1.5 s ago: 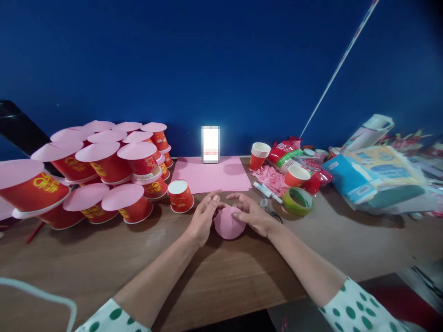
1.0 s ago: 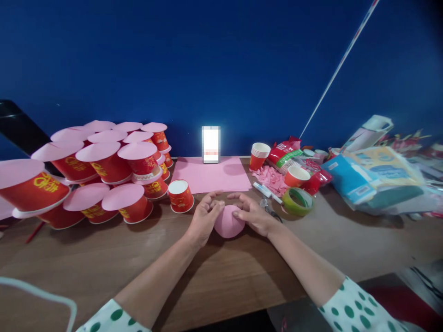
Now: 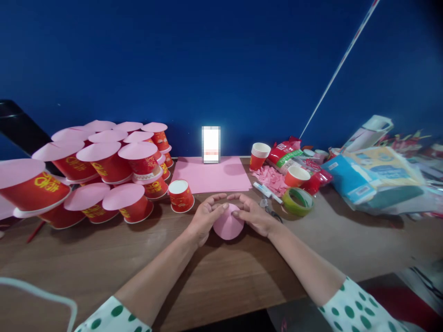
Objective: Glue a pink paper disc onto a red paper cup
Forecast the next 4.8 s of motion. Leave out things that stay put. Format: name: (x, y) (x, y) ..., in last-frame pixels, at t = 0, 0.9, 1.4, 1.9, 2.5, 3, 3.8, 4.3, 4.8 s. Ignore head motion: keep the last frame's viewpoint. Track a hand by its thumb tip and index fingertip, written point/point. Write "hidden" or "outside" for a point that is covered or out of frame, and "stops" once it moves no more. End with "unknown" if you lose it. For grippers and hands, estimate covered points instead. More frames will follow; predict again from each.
pink conical paper disc: (228, 222) (230, 212) (240, 199) (234, 201) (232, 205) stops
red paper cup: (181, 196) (181, 196) (181, 196) (181, 196) (181, 196) (181, 196) (182, 197) (183, 201) (193, 202)
left hand: (229, 205)/(225, 196) (230, 205)/(224, 195) (227, 201)/(219, 196) (242, 226)/(244, 213) (197, 241)/(193, 249) (185, 210)/(158, 193) (190, 200)/(169, 190) (191, 206)/(176, 190) (201, 210)/(185, 189)
right hand: (232, 212)/(229, 199) (234, 206)/(233, 196) (242, 195)/(246, 187) (240, 197)/(244, 183) (265, 184)/(264, 174) (258, 193)/(256, 186) (249, 195)/(247, 191) (261, 191)/(261, 188) (263, 194)/(263, 188)

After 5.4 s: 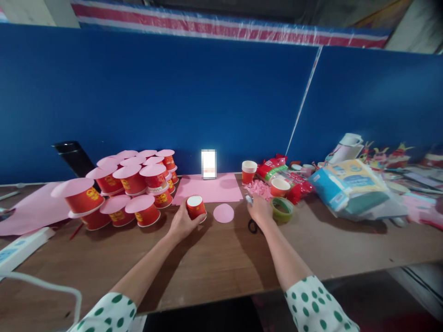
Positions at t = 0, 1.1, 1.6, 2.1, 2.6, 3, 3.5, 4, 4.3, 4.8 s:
red paper cup: (196, 208) (201, 209) (202, 211) (203, 211) (204, 211) (205, 213) stops
white glue tube: (251, 202) (247, 200) (235, 197) (225, 204) (223, 206) (220, 207) (224, 201) stops
left hand: (203, 213)/(192, 200) (208, 213)/(199, 200) (207, 217)/(203, 201) (209, 218)/(199, 202) (208, 220)/(203, 201) (207, 221)/(207, 204) stops
right hand: (250, 202)/(251, 197) (246, 200)/(248, 196) (235, 198)/(235, 193) (223, 203)/(223, 205) (220, 208)/(220, 204) (219, 209)/(217, 204) (228, 198)/(225, 198) (230, 198)/(230, 194) (227, 200)/(228, 198) (225, 203)/(223, 197)

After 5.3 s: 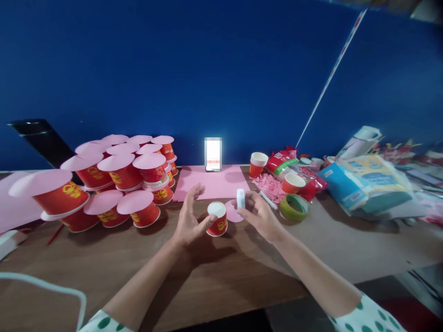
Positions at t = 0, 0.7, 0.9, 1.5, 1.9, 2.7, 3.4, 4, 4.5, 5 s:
red paper cup: (217, 219) (217, 219) (217, 219) (217, 219) (217, 219) (217, 219) (214, 213) (210, 211) stops
white glue tube: (241, 200) (216, 248) (219, 258) (228, 260) (227, 253) (222, 200) (237, 190) (233, 195) (231, 199) (235, 198)
left hand: (216, 214)/(201, 185) (217, 248)/(217, 240) (221, 253)/(225, 247) (233, 261)/(235, 254) (233, 255)/(236, 253) (233, 199)/(231, 206) (226, 220)/(209, 193) (220, 216)/(205, 201) stops
right hand: (237, 209)/(239, 198) (226, 265)/(227, 254) (231, 271)/(228, 258) (240, 273)/(233, 252) (237, 263)/(230, 248) (229, 206)/(230, 209) (243, 181)/(240, 186) (228, 196)/(231, 196) (226, 201)/(227, 198) (229, 201)/(230, 198)

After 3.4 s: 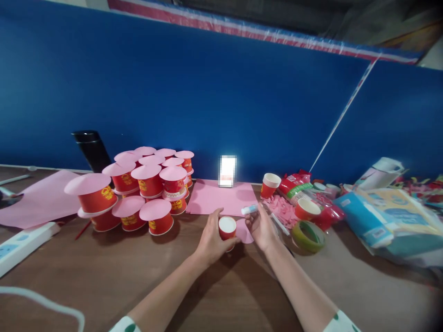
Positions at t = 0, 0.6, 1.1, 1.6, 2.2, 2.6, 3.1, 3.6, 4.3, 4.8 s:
white glue tube: (251, 209) (247, 214) (245, 218) (249, 218) (246, 220) (245, 220) (245, 223) (245, 223) (245, 223) (247, 220)
left hand: (238, 239)/(223, 209) (231, 234)/(218, 217) (233, 234)/(219, 217) (232, 235)/(219, 217) (231, 234)/(218, 216) stops
right hand: (257, 201)/(253, 206) (242, 215)/(244, 215) (240, 220)/(241, 217) (242, 220)/(243, 217) (241, 221)/(242, 220) (237, 222)/(241, 221) (237, 222)/(241, 223) (238, 226)/(241, 223) (237, 225)/(242, 224) (239, 220)/(245, 219)

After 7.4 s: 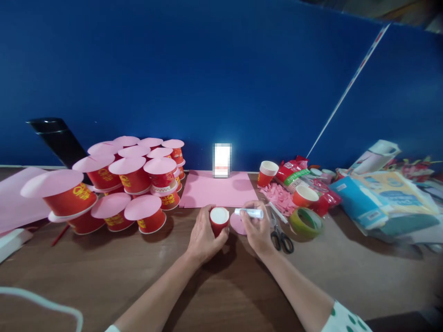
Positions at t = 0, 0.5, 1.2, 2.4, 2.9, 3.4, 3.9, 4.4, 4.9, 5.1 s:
white glue tube: (250, 213) (243, 220) (243, 218) (247, 205) (245, 206) (244, 205) (245, 207) (256, 202) (251, 209) (238, 220)
left hand: (225, 227)/(217, 208) (227, 226)/(215, 210) (226, 226)/(211, 210) (224, 227)/(217, 207) (227, 226)/(212, 205) (232, 232)/(219, 212) (229, 229)/(221, 213) stops
right hand: (243, 210)/(247, 209) (235, 221)/(238, 218) (234, 218)/(238, 217) (244, 208)/(250, 193) (243, 205)/(247, 192) (240, 207)/(246, 191) (240, 212)/(241, 192) (251, 201)/(257, 202) (247, 209)/(245, 207) (239, 226)/(230, 220)

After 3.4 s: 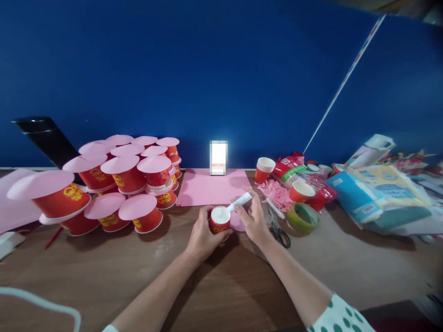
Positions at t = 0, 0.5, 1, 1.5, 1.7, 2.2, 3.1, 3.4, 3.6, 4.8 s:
pink conical paper disc: (238, 220) (238, 220) (238, 220) (238, 220) (238, 220) (238, 220) (238, 220) (238, 220) (238, 219) (220, 213)
white glue tube: (240, 202) (241, 204) (253, 199) (247, 206) (234, 218) (250, 211) (263, 201) (263, 204) stops
left hand: (229, 229)/(216, 210) (226, 226)/(217, 210) (223, 226)/(217, 206) (225, 226)/(218, 207) (224, 226)/(219, 208) (223, 224)/(215, 206) (221, 222)/(213, 206) (223, 222)/(213, 205) (225, 224)/(211, 202) (212, 196)/(207, 202)
right hand: (237, 204)/(243, 188) (236, 209)/(237, 189) (248, 198)/(254, 198) (244, 206)/(242, 204) (235, 223)/(227, 217) (251, 216)/(247, 207) (267, 208)/(265, 204) (252, 209)/(253, 204) (239, 225)/(242, 213) (232, 195)/(232, 190)

